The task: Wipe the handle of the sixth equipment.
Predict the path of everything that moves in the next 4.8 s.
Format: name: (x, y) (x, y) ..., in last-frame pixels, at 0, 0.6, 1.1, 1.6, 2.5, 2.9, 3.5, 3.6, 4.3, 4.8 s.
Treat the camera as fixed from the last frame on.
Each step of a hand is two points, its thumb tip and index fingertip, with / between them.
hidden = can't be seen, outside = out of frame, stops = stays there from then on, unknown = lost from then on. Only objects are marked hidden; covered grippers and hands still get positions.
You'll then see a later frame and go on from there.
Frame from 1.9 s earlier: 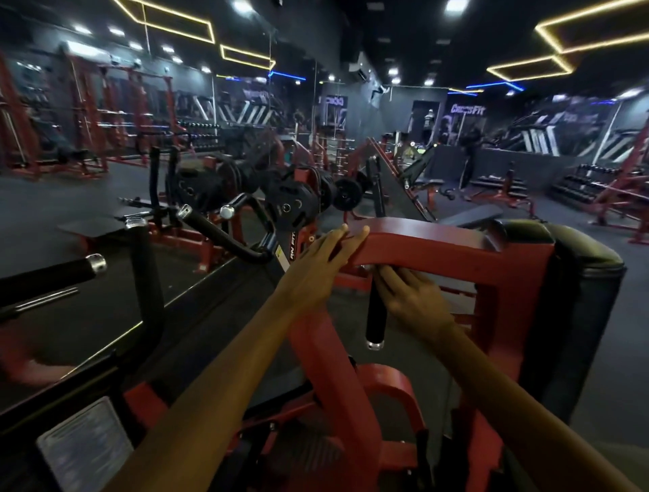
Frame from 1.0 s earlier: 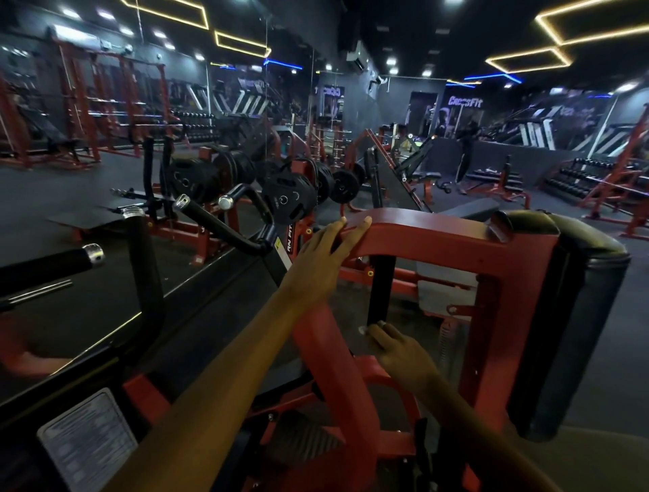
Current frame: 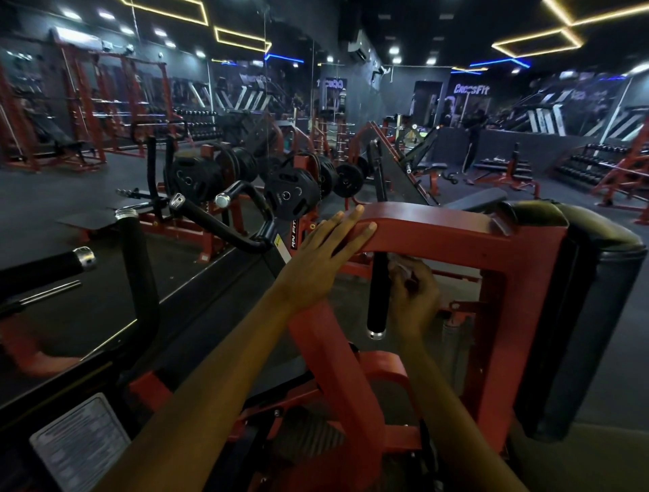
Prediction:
small white wipe: (404, 272) (389, 327) (369, 270) (361, 260) (367, 258) (635, 357) outside hidden hidden hidden
left hand: (325, 258)/(368, 221) (326, 259)/(369, 220) (328, 258)/(368, 221) (326, 262)/(364, 222) (345, 247)/(353, 215) (468, 278)/(488, 251) outside outside unknown
right hand: (393, 273)/(395, 263) (397, 326)/(392, 320) (376, 277)/(376, 275) (376, 293)/(377, 296) (380, 277)/(375, 271) (479, 327)/(468, 308) outside unknown

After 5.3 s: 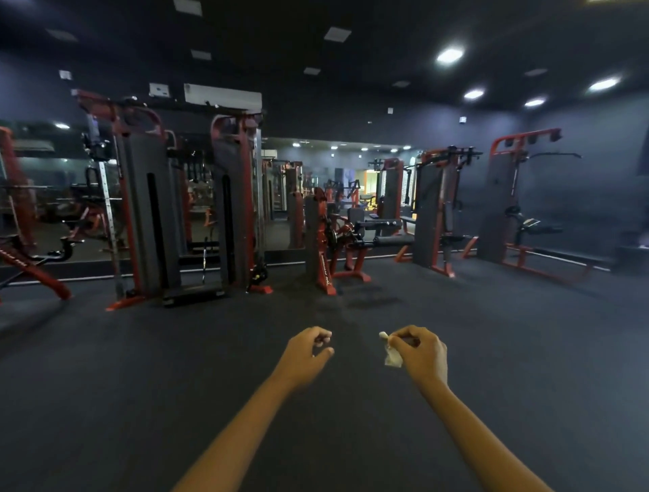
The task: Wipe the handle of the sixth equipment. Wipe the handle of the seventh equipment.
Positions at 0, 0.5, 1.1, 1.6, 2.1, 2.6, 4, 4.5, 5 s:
small white wipe: (391, 351) (396, 288) (423, 273) (437, 254) (437, 242) (442, 233) (425, 219) (409, 218) (383, 220)
left hand: (331, 349)/(332, 337) (367, 281)/(367, 275) (406, 268)/(406, 264) (423, 255)/(423, 253) (427, 246)/(427, 244) (432, 238)/(432, 235) (417, 222)/(416, 221) (400, 222)/(398, 221) (381, 224)/(378, 224)
right hand: (391, 339)/(391, 340) (397, 279)/(397, 280) (423, 267)/(424, 268) (436, 251)/(437, 253) (437, 239)/(438, 239) (442, 232)/(442, 232) (424, 218)/(425, 218) (407, 217)/(408, 217) (382, 220)/(383, 219)

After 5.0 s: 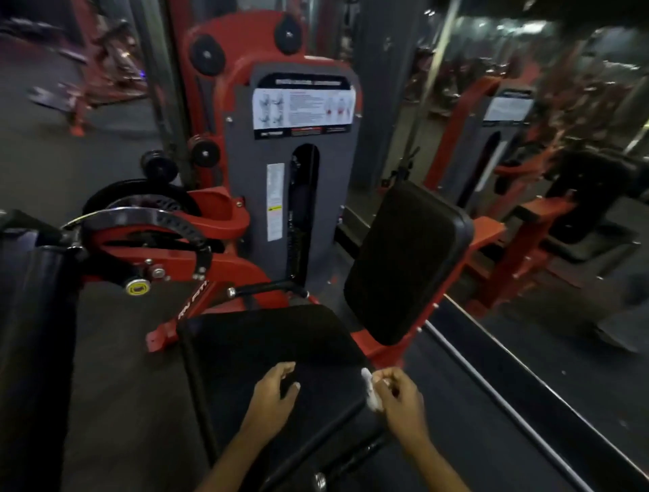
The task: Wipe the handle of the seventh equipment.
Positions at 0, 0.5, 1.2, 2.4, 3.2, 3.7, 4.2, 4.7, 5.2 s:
small white wipe: (371, 391) (335, 303) (308, 294) (291, 282) (292, 285) (293, 286) hidden hidden hidden
left hand: (296, 385)/(295, 365) (291, 317)/(284, 304) (277, 308)/(265, 302) (281, 316)/(268, 309) stops
right hand: (373, 382)/(373, 388) (332, 294)/(332, 297) (309, 294)/(307, 292) (289, 278)/(286, 278) (306, 285)/(302, 284) (295, 281)/(291, 279) (290, 279)/(281, 282) unknown

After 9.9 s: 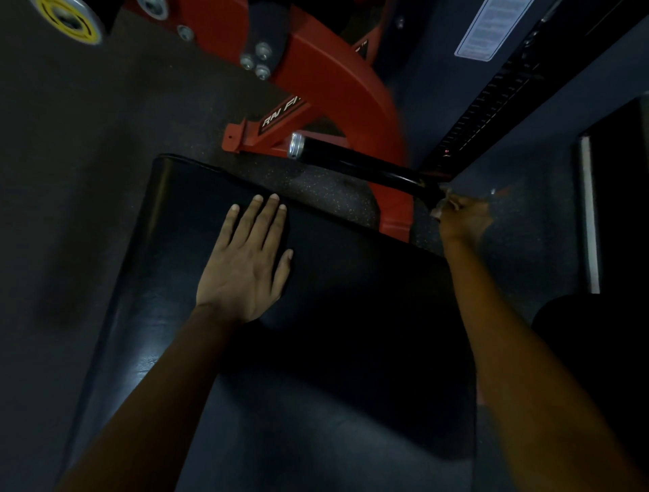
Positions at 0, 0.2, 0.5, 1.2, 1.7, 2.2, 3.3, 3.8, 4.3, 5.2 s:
small white wipe: hidden (437, 197) (373, 168) (312, 132) hidden hidden (310, 167) (355, 182) (419, 213) (332, 180)

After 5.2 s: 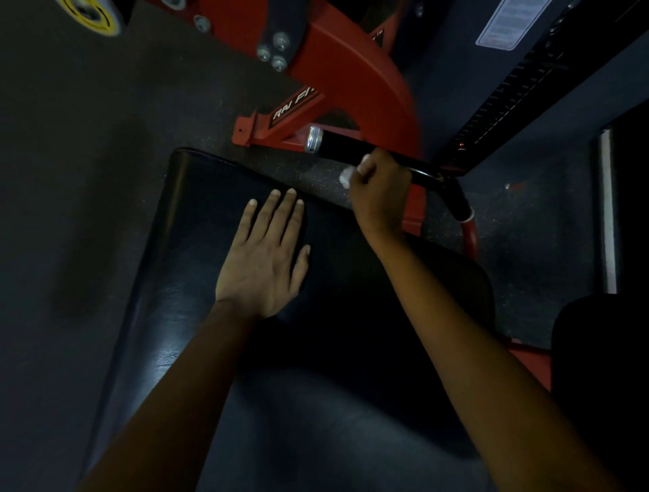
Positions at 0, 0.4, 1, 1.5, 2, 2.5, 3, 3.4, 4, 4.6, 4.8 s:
small white wipe: (350, 174) (310, 167) (350, 183) (360, 356) (348, 471) outside outside outside outside outside hidden
left hand: (305, 243)/(291, 200) (304, 243)/(291, 200) (299, 272)/(289, 229) (276, 439)/(272, 381) outside/(271, 461) outside/(273, 475) outside outside stops
right hand: (356, 166)/(359, 168) (316, 154)/(319, 140) (357, 195)/(353, 188) (369, 365)/(364, 353) outside/(352, 461) outside outside outside outside outside outside

